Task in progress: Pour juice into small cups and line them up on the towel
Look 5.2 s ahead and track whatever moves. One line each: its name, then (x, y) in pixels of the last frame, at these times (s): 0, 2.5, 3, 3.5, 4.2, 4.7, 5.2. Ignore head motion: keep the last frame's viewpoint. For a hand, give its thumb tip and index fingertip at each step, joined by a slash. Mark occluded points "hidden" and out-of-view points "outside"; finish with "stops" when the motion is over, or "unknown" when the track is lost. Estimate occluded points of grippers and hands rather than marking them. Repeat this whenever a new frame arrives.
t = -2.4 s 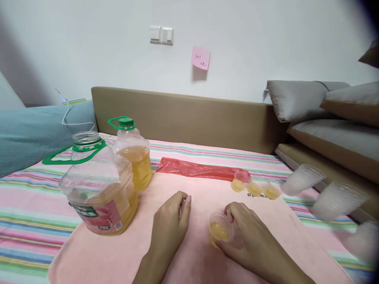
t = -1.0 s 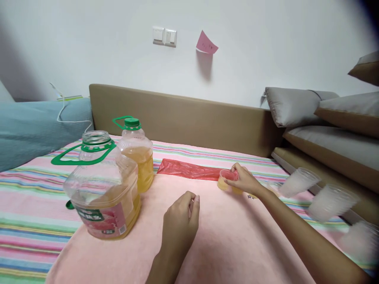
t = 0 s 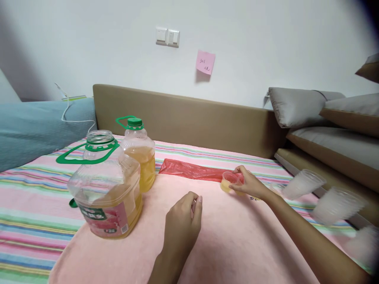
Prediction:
stack of clear plastic cups: (365, 245) (365, 245) (374, 243) (372, 243) (332, 210) (230, 215) (227, 215)
right hand: (232, 184)/(236, 174) outside (352, 236)/outside (354, 234)/outside (319, 215)/(377, 216) (235, 223)/(250, 204) (234, 226)/(247, 207)

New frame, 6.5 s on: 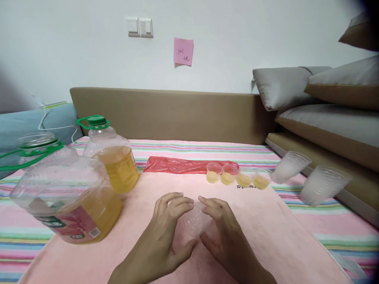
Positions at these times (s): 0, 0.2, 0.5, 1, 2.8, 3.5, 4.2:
stack of clear plastic cups: (200, 219) (200, 219) (201, 219) (235, 199) hidden (371, 227) (371, 227)
empty clear plastic cup: (191, 219) (190, 219) (191, 219) (187, 203) (197, 225) (212, 224) (209, 220)
left hand: (188, 235)/(193, 209) (187, 234)/(194, 209) (185, 234)/(193, 209) (176, 220)/(164, 189) (193, 233)/(194, 205) (205, 236)/(201, 203) (185, 207)/(178, 202)
right hand: (212, 228)/(201, 213) (212, 229)/(200, 215) (212, 230)/(199, 215) (237, 207)/(247, 189) unknown

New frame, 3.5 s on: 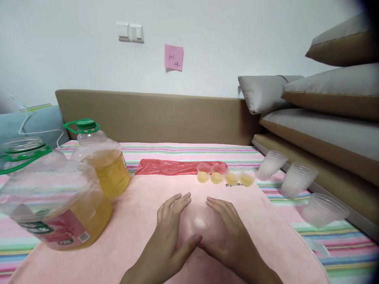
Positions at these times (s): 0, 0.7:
left hand: (193, 232)/(190, 202) (175, 206)/(169, 203)
right hand: (203, 236)/(209, 206) (199, 224)/(207, 199)

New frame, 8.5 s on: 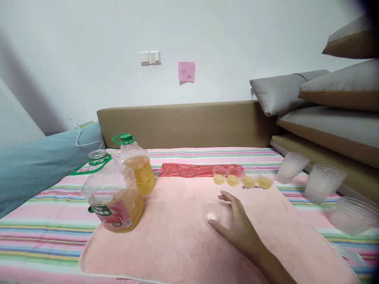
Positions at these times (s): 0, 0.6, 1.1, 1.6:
right hand: (214, 217)/(222, 194) (225, 206)/(227, 191) (227, 205)/(229, 191) (228, 201)/(231, 189)

